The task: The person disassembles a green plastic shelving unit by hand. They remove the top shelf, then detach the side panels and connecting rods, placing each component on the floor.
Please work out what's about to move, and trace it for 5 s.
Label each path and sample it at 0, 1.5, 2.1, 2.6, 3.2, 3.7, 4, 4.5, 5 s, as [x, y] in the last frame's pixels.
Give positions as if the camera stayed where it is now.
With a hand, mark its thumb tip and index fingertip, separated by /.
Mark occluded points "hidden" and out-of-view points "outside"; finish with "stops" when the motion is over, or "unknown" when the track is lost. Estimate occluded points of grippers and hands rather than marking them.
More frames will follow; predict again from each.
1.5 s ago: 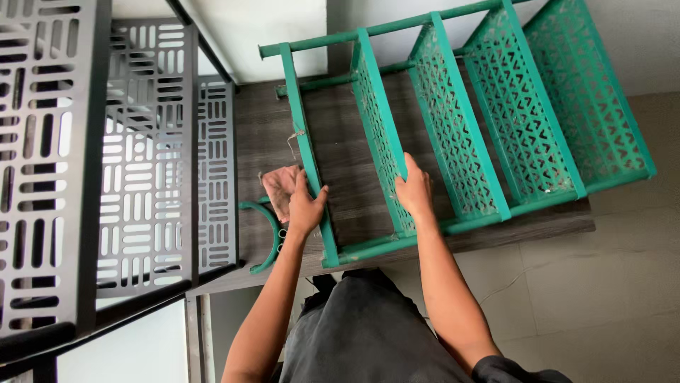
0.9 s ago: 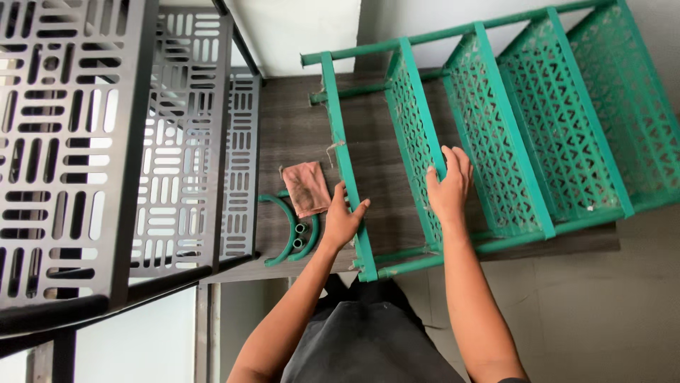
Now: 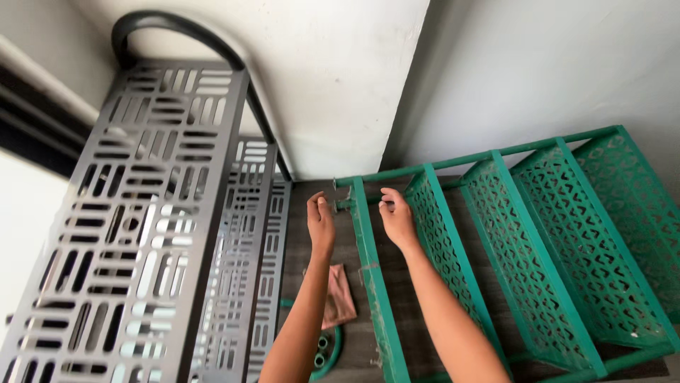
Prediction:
green plastic shelving unit: [515, 266] [507, 267] [507, 267] [507, 265] [507, 268] [506, 263] [506, 255] stops
short green tube: [342, 182] [344, 190] [345, 190] [346, 189] [349, 190] [334, 201] [326, 207] [330, 210] [334, 213]
left hand: [322, 199]/[324, 194] [350, 177]/[340, 195] [353, 177]/[343, 195] [354, 178]/[344, 196] [356, 179]/[346, 197] [328, 189]/[324, 206] [333, 203]/[326, 205] [344, 217]/[341, 203] [344, 208]/[338, 212]
right hand: [382, 205]/[382, 191] [364, 188]/[364, 188] [364, 189]/[365, 188] [365, 187]/[365, 188] [367, 188]/[368, 187] [369, 188]/[368, 187] [366, 191]/[374, 185] [354, 198]/[367, 176] [355, 196]/[366, 177]

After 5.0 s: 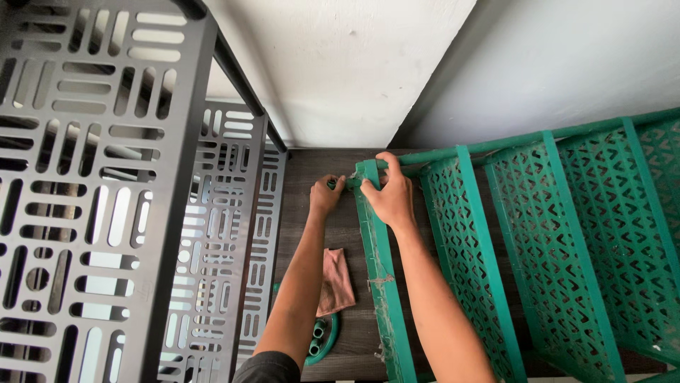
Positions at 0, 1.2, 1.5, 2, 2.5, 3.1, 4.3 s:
green perforated shelf panel: [381, 280] [386, 287] [383, 282] [398, 334] stops
short green tube: [331, 184] [315, 195] [315, 204] [340, 288] outside outside outside
short green tube: [348, 184] [337, 193] [331, 199] [375, 310] outside outside [361, 378]
left hand: [344, 179]/[336, 182] [325, 183]/[320, 189] [323, 194]/[325, 197] [356, 286]/[361, 282] outside outside outside
right hand: [364, 181]/[378, 155] [370, 188]/[383, 161] [364, 190]/[378, 160] [390, 293]/[389, 276] outside outside/[358, 378] [360, 374]/[363, 361]

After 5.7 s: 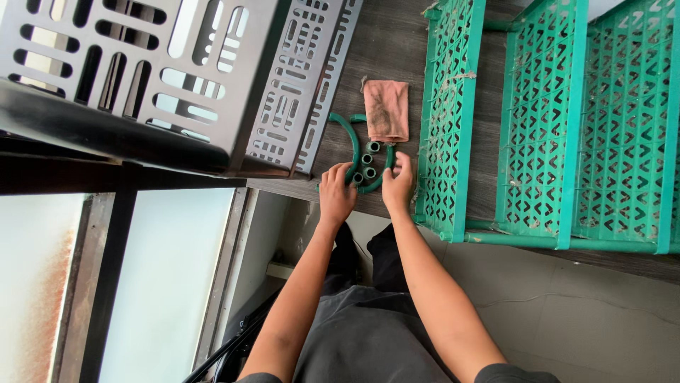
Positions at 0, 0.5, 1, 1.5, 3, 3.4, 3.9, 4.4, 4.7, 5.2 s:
green plastic shelving unit: [590, 133] [590, 133] [590, 133] [674, 117] [650, 125] [650, 125] [650, 125] [590, 136] [576, 133] [583, 135]
green perforated shelf panel: [450, 112] [450, 112] [450, 112] [472, 101] [439, 93] [439, 93] [439, 93] [420, 92] [416, 87] [413, 88]
green connecting rod: [510, 240] [510, 240] [510, 240] [540, 251] [525, 244] stops
left hand: [351, 186]/[350, 163] [355, 186]/[359, 174] [441, 207]/[443, 192] [482, 226]/[468, 192] [458, 171]/[455, 149] [479, 69]/[480, 46] outside outside outside outside
right hand: [388, 169]/[397, 152] [379, 184]/[387, 164] [518, 229]/[518, 218] [527, 242]/[527, 238] [568, 178]/[565, 171] [565, 98]/[563, 91] outside outside outside outside

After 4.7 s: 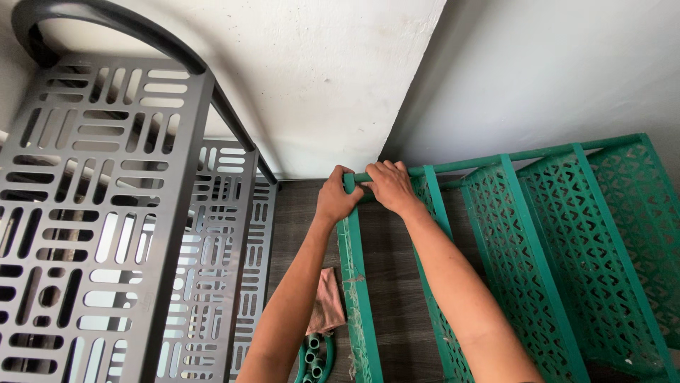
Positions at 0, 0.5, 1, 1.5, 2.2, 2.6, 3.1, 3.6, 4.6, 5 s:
green plastic shelving unit: [510, 268] [517, 268] [509, 265] [515, 270] [541, 284] [541, 284] [541, 284] [635, 251] [585, 266] [590, 283]
green perforated shelf panel: [356, 282] [355, 280] [351, 277] [350, 282] [340, 291] [357, 313] [378, 282] [404, 376] outside outside
left hand: [360, 188]/[350, 174] [358, 174]/[353, 174] [348, 165]/[353, 176] [341, 168]/[347, 178] [340, 175]/[338, 182] [356, 235]/[321, 203] [391, 300]/[359, 271] outside outside outside
right hand: [367, 183]/[372, 176] [368, 182]/[371, 173] [365, 180]/[370, 173] [368, 183]/[371, 175] [387, 199]/[385, 178] [433, 269]/[436, 250] [492, 322]/[495, 306] outside outside outside

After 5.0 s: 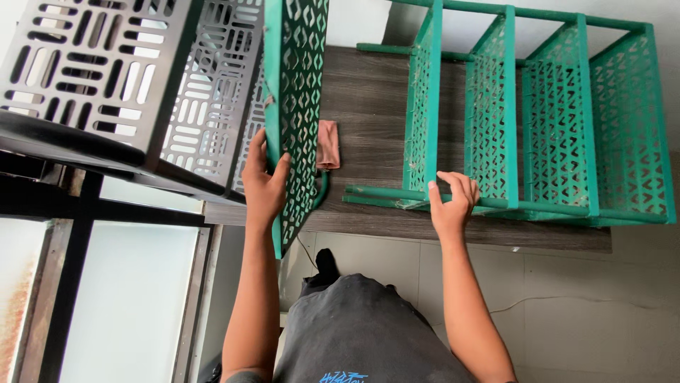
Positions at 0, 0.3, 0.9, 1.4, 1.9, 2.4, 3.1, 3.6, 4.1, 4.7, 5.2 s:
green plastic shelving unit: [515, 122] [510, 122] [510, 122] [510, 122] [510, 122] [510, 122] [510, 122] [510, 122] [510, 122] [510, 122] [561, 130]
green perforated shelf panel: [294, 112] [300, 121] [293, 113] [296, 103] [307, 82] [334, 52] [323, 35] [330, 32] [331, 31] [333, 65] [333, 65]
pink folded cloth: [327, 145] [327, 145] [327, 145] [335, 158] [375, 153] [380, 166] [380, 142] stops
green connecting rod: [385, 193] [385, 193] [385, 193] [385, 193] [385, 193] [385, 193] [385, 193] [385, 193] [385, 193] [385, 193] [415, 187]
left hand: [286, 155]/[269, 127] [285, 143]/[270, 118] [288, 144]/[273, 121] [288, 140]/[275, 120] [302, 121]/[287, 100] [303, 99]/[294, 78] [282, 73]/[269, 54] [292, 80]/[277, 53] [297, 84]/[277, 54] [390, 167]/[399, 161] [429, 203]/[426, 184]
right hand: [428, 185]/[434, 178] [380, 186]/[380, 177] [354, 161]/[356, 153] [340, 149]/[339, 124] [379, 144]/[386, 137] [377, 151]/[384, 127] [352, 105]/[357, 93] [354, 106]/[358, 96] [357, 110]/[365, 93] [430, 171]/[429, 163] [448, 179]/[455, 165]

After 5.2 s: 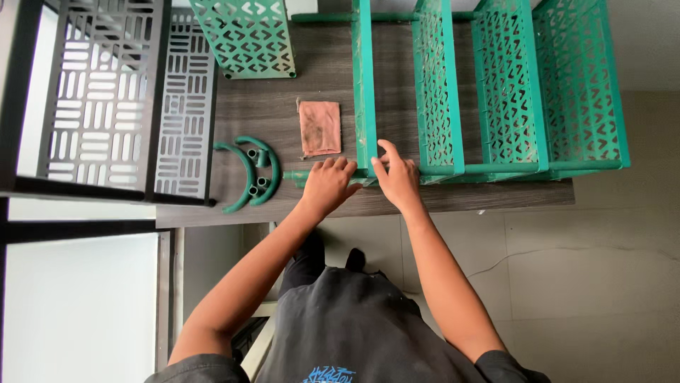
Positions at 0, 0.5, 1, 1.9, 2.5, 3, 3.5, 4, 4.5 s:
green plastic shelving unit: [478, 90] [483, 89] [484, 89] [470, 88] [444, 99] stops
green connecting rod: [324, 176] [327, 173] [326, 172] [271, 174] [277, 184] [273, 165] [261, 141] stops
left hand: [358, 189]/[351, 168] [364, 179]/[350, 166] [363, 177]/[349, 167] [279, 156]/[267, 134] [284, 179]/[267, 159] [240, 187]/[235, 174] [315, 190]/[311, 166] [311, 184]/[312, 175] [314, 186]/[315, 176]
right hand: [373, 160]/[380, 143] [372, 145]/[382, 156] [374, 145]/[384, 156] [372, 144]/[376, 142] [283, 204]/[287, 202] [269, 182]/[281, 183] [342, 185]/[348, 176] [332, 176]/[342, 168] [333, 177]/[340, 178]

